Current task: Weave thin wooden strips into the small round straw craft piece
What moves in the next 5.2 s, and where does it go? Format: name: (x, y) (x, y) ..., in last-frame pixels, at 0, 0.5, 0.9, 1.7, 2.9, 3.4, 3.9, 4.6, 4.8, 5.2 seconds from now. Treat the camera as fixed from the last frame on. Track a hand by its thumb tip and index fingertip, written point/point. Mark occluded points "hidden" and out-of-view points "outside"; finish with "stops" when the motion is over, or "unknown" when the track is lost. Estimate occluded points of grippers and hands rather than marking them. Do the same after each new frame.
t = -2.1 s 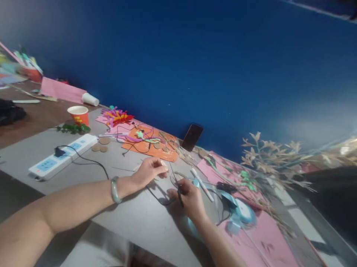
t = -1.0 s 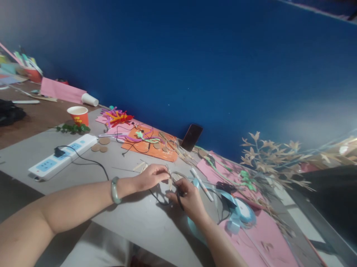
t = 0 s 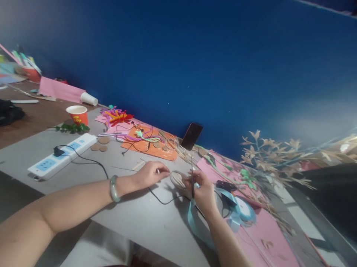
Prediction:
black-handled scissors: (192, 179) (196, 176) (192, 178) (188, 179) (181, 185) stops
thin pale wooden strip: hidden hidden (160, 172) (172, 184) (170, 170) stops
left hand: (169, 174)/(169, 174) (155, 167)/(160, 168) (158, 171)/(158, 171) (173, 184)/(170, 188) (170, 171)/(171, 173) (170, 172)/(170, 173) (170, 174)/(169, 175) stops
right hand: (183, 179)/(188, 174) (190, 175)/(194, 171) (187, 176)/(191, 172) (176, 182)/(182, 176) (172, 188)/(180, 185) stops

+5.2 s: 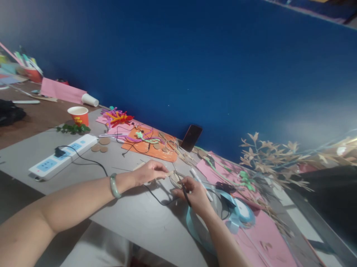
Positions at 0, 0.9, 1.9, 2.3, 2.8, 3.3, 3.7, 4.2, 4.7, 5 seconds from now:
black-handled scissors: (181, 185) (180, 184) (179, 187) (176, 188) (175, 188) (176, 187) (176, 186) (176, 188) stops
thin pale wooden strip: (170, 174) (169, 175) (165, 164) (165, 166) (165, 166) (165, 165) (164, 164) (166, 171) (166, 174) (166, 174)
left hand: (170, 175)/(169, 177) (168, 178)/(169, 178) (168, 165)/(164, 165) (169, 167)/(163, 168) (168, 170)/(165, 169) (168, 168)/(164, 169) (169, 167)/(164, 169) (170, 175)/(169, 176) (169, 179)/(169, 180) (169, 180)/(170, 176)
right hand: (174, 189)/(181, 186) (173, 189)/(180, 187) (170, 191)/(176, 182) (168, 194)/(174, 186) (168, 195)/(175, 188) (168, 194)/(176, 189) (169, 193)/(177, 189) (169, 194)/(177, 190) stops

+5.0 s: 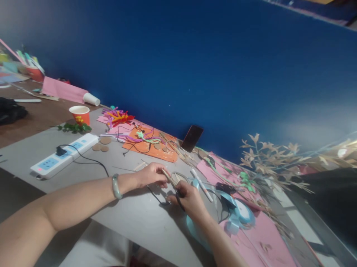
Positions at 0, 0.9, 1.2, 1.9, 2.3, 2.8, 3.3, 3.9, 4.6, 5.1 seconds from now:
black-handled scissors: (175, 190) (174, 192) (174, 195) (194, 194) (201, 181) (191, 187) (182, 188) (184, 185) (181, 189) (178, 186)
thin pale wooden strip: (166, 174) (167, 182) (166, 185) (163, 171) (168, 180) (175, 182) (172, 182) (169, 178) (166, 171) (164, 167)
left hand: (169, 180)/(171, 176) (171, 179)/(168, 181) (170, 181)/(167, 182) (167, 170)/(164, 174) (170, 181)/(166, 180) (174, 186)/(171, 183) (173, 183)/(169, 185) (171, 181)/(169, 181) (172, 176)/(168, 176) (169, 172)/(168, 171)
right hand: (170, 196)/(177, 193) (170, 198)/(176, 196) (169, 200)/(177, 199) (184, 195)/(188, 189) (190, 179)/(195, 174) (182, 185)/(186, 179) (174, 188)/(178, 182) (173, 186)/(179, 181) (174, 187)/(179, 181) (172, 189)/(176, 185)

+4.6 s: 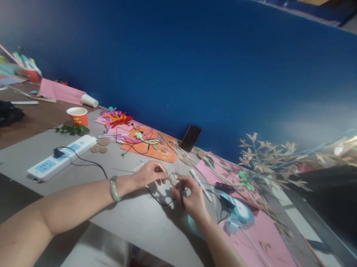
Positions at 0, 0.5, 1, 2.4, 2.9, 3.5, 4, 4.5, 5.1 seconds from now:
black-handled scissors: (180, 189) (177, 187) (176, 186) (178, 186) (176, 186) (174, 187) (174, 186) (184, 184) (185, 183)
thin pale wooden strip: (165, 172) (163, 168) (163, 167) (169, 176) (172, 180) (171, 181) (171, 181) (167, 173) (167, 180)
right hand: (173, 188)/(178, 181) (171, 190)/(175, 185) (172, 189)/(175, 185) (171, 188)/(175, 183) (170, 189)/(174, 183) (165, 191)/(171, 186) (166, 191)/(172, 187) (171, 188)/(179, 180) (176, 183)/(181, 179)

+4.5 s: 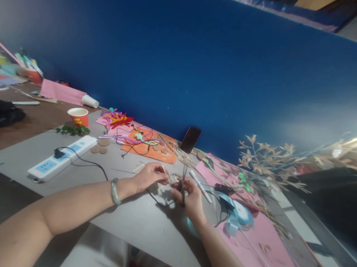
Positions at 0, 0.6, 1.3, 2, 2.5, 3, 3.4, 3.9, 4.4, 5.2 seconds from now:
black-handled scissors: (184, 185) (185, 184) (196, 180) (201, 179) (201, 180) (184, 184) (192, 181) (189, 184) (190, 184) (174, 202)
thin pale wooden strip: (167, 174) (167, 181) (161, 182) hidden hidden hidden hidden hidden hidden hidden
thin pale wooden strip: hidden hidden hidden hidden hidden (167, 186) (165, 189) (172, 179) (173, 180) (169, 181)
left hand: (171, 176)/(167, 175) (172, 181)/(168, 178) (165, 178)/(164, 180) (159, 183)/(160, 182) (157, 183)/(158, 185) (166, 184)/(165, 185) (161, 187)/(162, 182) (171, 178)/(169, 179) (171, 177)/(168, 178) (170, 181)/(167, 184)
right hand: (170, 189)/(178, 181) (175, 184)/(181, 180) (185, 179)/(192, 174) (192, 173)/(198, 173) (192, 174)/(199, 172) (174, 186)/(180, 180) (180, 182)/(186, 177) (179, 185)/(184, 179) (181, 184)/(186, 179) (173, 199)/(166, 193)

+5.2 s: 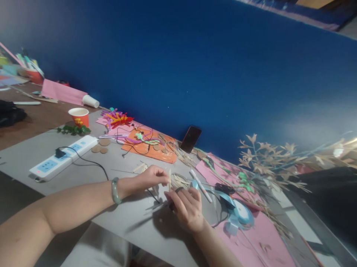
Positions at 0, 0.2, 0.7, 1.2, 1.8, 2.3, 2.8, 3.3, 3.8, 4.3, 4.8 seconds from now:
black-handled scissors: (175, 202) (180, 197) (191, 184) (186, 187) (191, 183) (195, 182) (188, 183) (182, 184) (192, 180) (200, 179) (196, 181)
thin pale wooden strip: (170, 180) (170, 178) (173, 188) (174, 186) (172, 188) (174, 183) (168, 174) (166, 170) (163, 173) hidden hidden
left hand: (170, 180)/(167, 183) (171, 179)/(168, 181) (176, 189)/(172, 193) (175, 189)/(169, 190) (173, 190)/(170, 191) (173, 185)/(169, 185) (171, 176)/(167, 175) (168, 171)/(164, 173) (166, 178)/(165, 176) (159, 180)/(158, 177) (157, 174)/(158, 176)
right hand: (173, 198)/(167, 192) (177, 191)/(177, 186) (177, 186)/(183, 178) (174, 189)/(180, 180) (178, 183)/(184, 178) (184, 180)/(188, 175) (179, 181)/(181, 178) (172, 187)/(178, 181) (183, 181)/(189, 175) (194, 175)/(199, 172) (190, 178)/(195, 173)

